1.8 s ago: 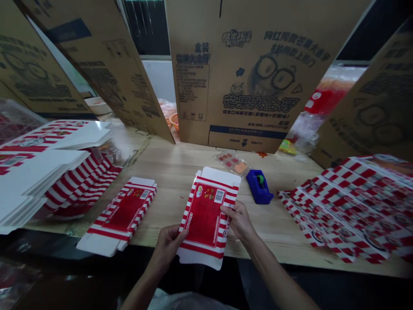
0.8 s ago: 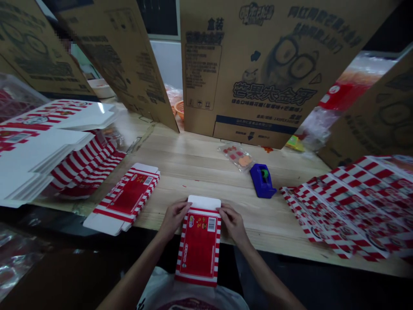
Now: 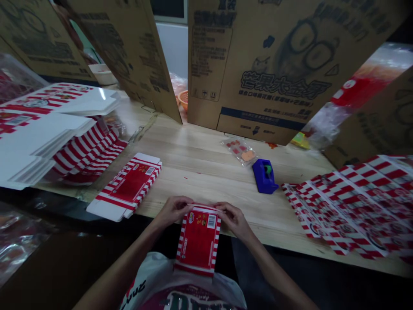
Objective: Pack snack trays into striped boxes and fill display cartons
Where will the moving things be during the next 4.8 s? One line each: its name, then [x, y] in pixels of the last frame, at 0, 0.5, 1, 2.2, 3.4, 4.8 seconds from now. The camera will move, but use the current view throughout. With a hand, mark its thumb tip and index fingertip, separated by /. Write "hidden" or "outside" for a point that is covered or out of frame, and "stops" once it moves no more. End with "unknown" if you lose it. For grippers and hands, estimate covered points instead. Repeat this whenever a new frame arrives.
small red-and-white striped box: [199, 239] [200, 239] [199, 242] [198, 236] [184, 226] [189, 226]
left hand: [193, 206]/[194, 205] [194, 206]/[194, 210] [194, 208]/[192, 214] [195, 206]/[194, 201] [192, 192]/[190, 188] [209, 196]/[209, 194]
right hand: [218, 210]/[215, 211] [217, 210]/[219, 211] [218, 212]/[219, 216] [244, 199]/[244, 194] [273, 191]/[270, 193] [216, 205]/[212, 202]

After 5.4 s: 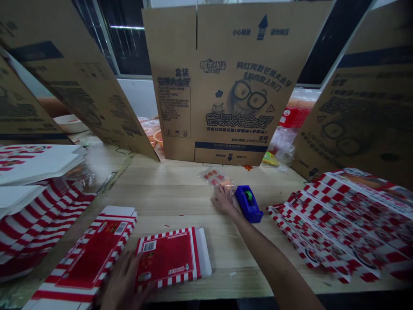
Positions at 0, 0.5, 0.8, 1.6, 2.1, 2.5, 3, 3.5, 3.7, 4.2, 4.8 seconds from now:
small red-and-white striped box: [171, 257] [170, 267] [163, 280] [164, 267] [169, 263] [171, 263] [169, 264] [185, 298] outside outside outside
clear plastic snack tray: [218, 181] [204, 205] [203, 213] [221, 251] [218, 253] [212, 246] [193, 258] hidden hidden hidden hidden
left hand: [146, 278]/[142, 255] outside/[175, 246] outside/[164, 258] [171, 287]/[167, 245] [177, 287]/[174, 243] [179, 295]/[177, 242] [178, 293]/[175, 244] [180, 283]/[165, 247] [172, 286]/[168, 249] [177, 289]/[176, 287] [173, 285]/[176, 282]
right hand: [213, 200]/[214, 188] [202, 231]/[197, 232] [191, 214]/[188, 220] [215, 223]/[203, 216] [206, 241]/[194, 237] [220, 224]/[218, 217] [194, 261]/[196, 241] [205, 266]/[214, 261] [209, 275]/[213, 250] [205, 279]/[206, 281] [201, 275]/[198, 278]

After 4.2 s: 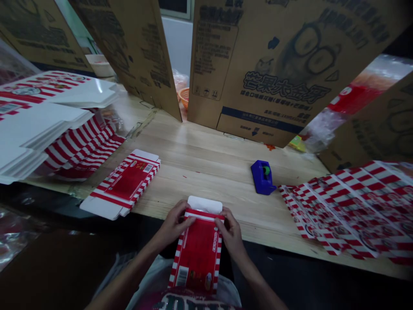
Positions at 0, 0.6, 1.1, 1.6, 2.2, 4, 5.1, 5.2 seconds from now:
small red-and-white striped box: [197, 247] [198, 249] [198, 248] [199, 253] [199, 251] [204, 251] [210, 251] [210, 253]
left hand: [195, 216]/[193, 215] [193, 212]/[194, 212] [195, 207]/[193, 210] [198, 212]/[194, 215] [197, 215]/[199, 215] [203, 213]/[199, 214] [211, 227]/[210, 213] [209, 227]/[210, 219]
right hand: [217, 217]/[217, 219] [216, 213]/[212, 214] [212, 211]/[215, 213] [214, 215]/[218, 217] [219, 221]/[216, 219] [275, 197]/[272, 202] [215, 217]/[214, 220] [219, 212]/[218, 216]

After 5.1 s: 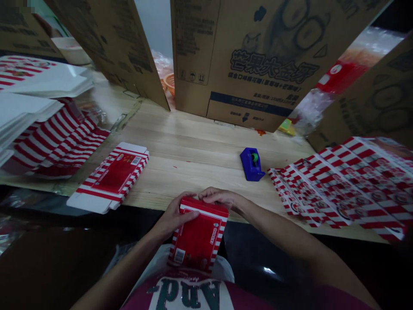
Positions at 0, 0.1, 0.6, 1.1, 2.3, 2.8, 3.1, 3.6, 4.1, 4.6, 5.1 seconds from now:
small red-and-white striped box: [198, 234] [198, 235] [192, 194] [197, 196] hidden hidden hidden hidden hidden hidden hidden
large striped display carton with white flaps: hidden hidden hidden hidden outside outside outside outside [186, 234] [144, 253] [175, 261]
left hand: [198, 213]/[198, 200] [196, 212]/[199, 205] [204, 223]/[211, 200] [190, 204]/[181, 184] [159, 198]/[147, 176] [21, 123]/outside [11, 133]/outside [101, 191]/[83, 188] unknown
right hand: [202, 202]/[203, 206] [206, 198]/[207, 202] [231, 182]/[220, 186] [220, 193]/[220, 188] unknown

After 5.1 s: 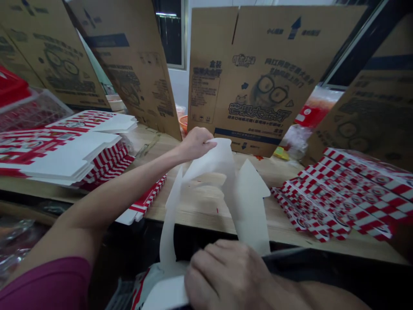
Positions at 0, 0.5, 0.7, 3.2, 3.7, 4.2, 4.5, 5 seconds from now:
large striped display carton with white flaps: [213, 215] [215, 189] [217, 190] [208, 183] [213, 194] [215, 198] [215, 198] [212, 200]
left hand: [215, 144]/[203, 147] [219, 141]/[210, 143] [221, 147]/[212, 150] [190, 198]/[178, 181] [192, 208]/[185, 185] [191, 207]/[186, 186] [191, 209]/[188, 187] [191, 209]/[190, 188]
right hand: [191, 269]/[198, 287] [202, 233]/[199, 238] [205, 226]/[201, 232] unknown

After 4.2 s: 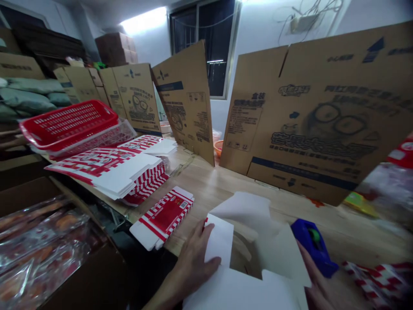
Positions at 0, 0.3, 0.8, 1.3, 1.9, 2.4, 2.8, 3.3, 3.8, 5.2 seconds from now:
large striped display carton with white flaps: [248, 258] [248, 259] [244, 261] [242, 283] [243, 280] [245, 288] [245, 288] [244, 289] stops
left hand: [214, 259]/[212, 226] [214, 261]/[214, 227] [214, 262]/[216, 230] [215, 254]/[216, 229] [218, 254]/[220, 229] [220, 252]/[221, 229] [220, 252]/[219, 225] [220, 250]/[218, 225] [220, 249]/[219, 226] [217, 242]/[215, 222]
right hand: [299, 271]/[293, 238] [294, 260]/[285, 231] [268, 256]/[282, 225] [258, 267]/[278, 224] [297, 223]/[281, 209] [248, 239]/[234, 215] [239, 265]/[228, 220] [236, 268]/[230, 222] [237, 268]/[231, 223] [245, 249]/[239, 236]

